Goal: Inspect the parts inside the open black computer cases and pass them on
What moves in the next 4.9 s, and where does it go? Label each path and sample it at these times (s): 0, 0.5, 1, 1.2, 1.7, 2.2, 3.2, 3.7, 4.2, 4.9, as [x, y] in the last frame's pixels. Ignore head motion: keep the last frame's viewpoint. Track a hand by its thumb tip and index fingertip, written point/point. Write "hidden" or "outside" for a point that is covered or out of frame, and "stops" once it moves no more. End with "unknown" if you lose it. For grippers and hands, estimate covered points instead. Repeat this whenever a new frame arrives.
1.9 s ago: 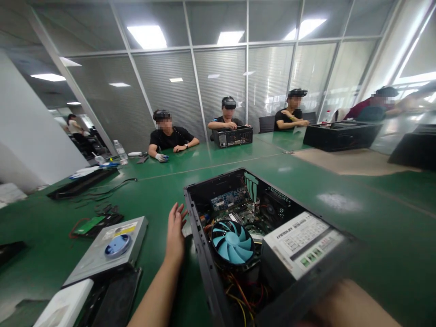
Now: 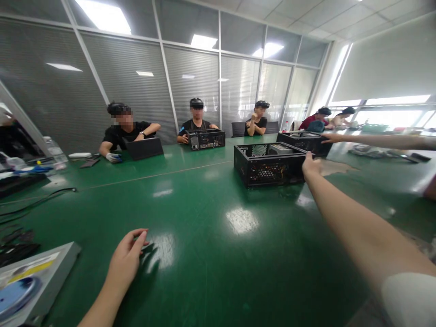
black computer case with purple-port motherboard: [270, 164] [273, 166] [282, 229] [278, 306] [279, 276] [281, 275] [271, 266] [194, 203] [145, 156] [145, 156]
left hand: [146, 233]/[148, 232] [148, 233]/[150, 232] [150, 233]/[151, 230] [147, 233]/[151, 229] [152, 234]/[156, 232] [155, 235]/[160, 235] [154, 235]/[158, 234] [110, 239]/[111, 237] [121, 237]/[125, 237] [152, 241]/[151, 240]
right hand: [303, 151]/[308, 151] [274, 161]/[285, 156] [240, 214]/[246, 206] [186, 249]/[215, 250] [225, 214]/[222, 204] [223, 217]/[231, 215] unknown

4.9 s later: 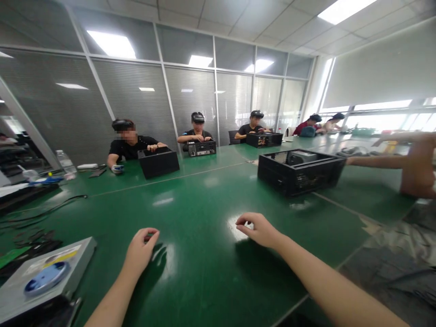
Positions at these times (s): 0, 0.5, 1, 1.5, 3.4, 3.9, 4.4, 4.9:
black computer case with red graphics card: [300, 172] [278, 176] [280, 184] [249, 240] [194, 242] [158, 246] [184, 230] [145, 158]
left hand: [159, 232]/[158, 233] [164, 232]/[163, 234] [166, 231]/[163, 233] [158, 225]/[165, 216] [192, 296]/[207, 309] [185, 305]/[208, 307] [160, 311]/[174, 273] [175, 252]/[178, 235]
right hand: [237, 228]/[236, 227] [292, 172]/[293, 162] [268, 185]/[287, 181] [207, 189]/[219, 193] [224, 197]/[224, 193] unknown

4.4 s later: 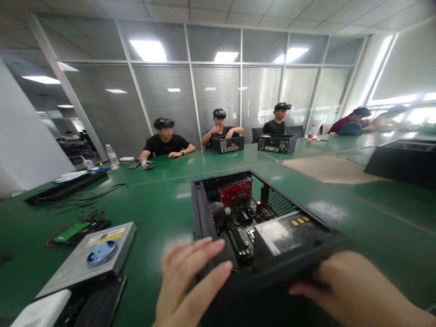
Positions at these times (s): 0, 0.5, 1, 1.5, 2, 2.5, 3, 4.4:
black computer case with red graphics card: [259, 236] [189, 150] stops
black computer case with wide drive bay panel: [403, 162] [403, 162] [403, 162] [403, 162] [403, 162] [403, 162] [403, 162] [273, 169]
left hand: [218, 321]/[228, 279] [212, 249]/[215, 232] [219, 245]/[222, 240] [234, 265]/[233, 250] [214, 243]/[212, 240] [210, 243]/[208, 244] [212, 245]/[208, 242] [216, 230]/[209, 233]
right hand: [275, 269]/[291, 270] [200, 212]/[201, 199] [255, 226]/[251, 219] [261, 223]/[258, 220] [273, 207]/[271, 204] [265, 221]/[261, 215] [267, 221]/[263, 215] [278, 171]/[276, 168]

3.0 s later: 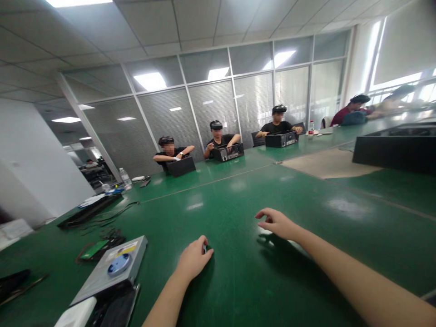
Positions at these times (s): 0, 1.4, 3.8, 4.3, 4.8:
black computer case with wide drive bay panel: [396, 150] [261, 174] [250, 277] [250, 282] [203, 282]
left hand: [212, 250]/[209, 248] [215, 236]/[210, 240] unknown
right hand: [260, 224]/[258, 219] [264, 176]/[264, 173] [238, 201]/[240, 198] unknown

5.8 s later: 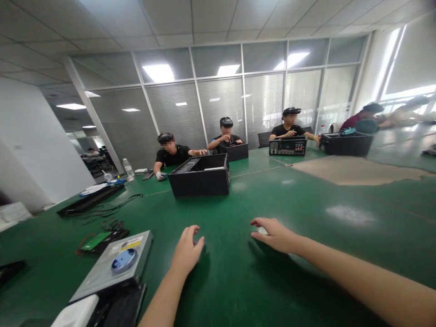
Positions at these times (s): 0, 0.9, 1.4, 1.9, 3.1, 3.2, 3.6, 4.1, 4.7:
left hand: [202, 237]/[201, 229] [203, 238]/[200, 236] [205, 241]/[203, 239] [207, 242]/[204, 229] [211, 248]/[209, 238] [211, 248]/[208, 238] [211, 248]/[209, 239] [211, 246]/[208, 238] [211, 244]/[207, 235]
right hand: [253, 233]/[250, 224] [262, 231]/[259, 224] [263, 233]/[258, 227] [266, 233]/[262, 228] [266, 235]/[262, 232] [266, 236]/[262, 233] [266, 237]/[263, 236] stops

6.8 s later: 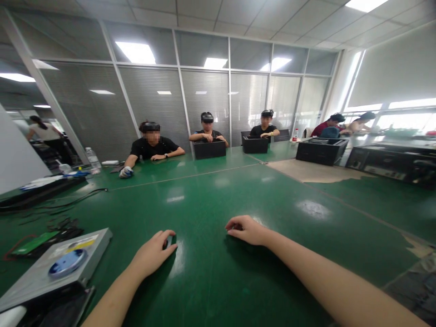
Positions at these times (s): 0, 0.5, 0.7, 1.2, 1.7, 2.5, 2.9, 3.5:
black computer case with blue fan and silver power supply: [388, 163] [388, 163] [388, 163] [388, 163] [388, 163] [299, 194] [286, 264] [269, 278]
left hand: [176, 243]/[175, 231] [177, 241]/[176, 233] [177, 241]/[176, 233] [177, 241]/[175, 234] [177, 241]/[175, 234] [179, 237]/[176, 235] [175, 234]/[172, 229] [177, 237]/[173, 230]
right hand: [229, 233]/[226, 231] [230, 232]/[226, 227] [230, 233]/[225, 227] [230, 232]/[227, 226] [256, 186]/[255, 180] [289, 192]/[296, 187] [220, 255]/[238, 250] [248, 242]/[233, 214]

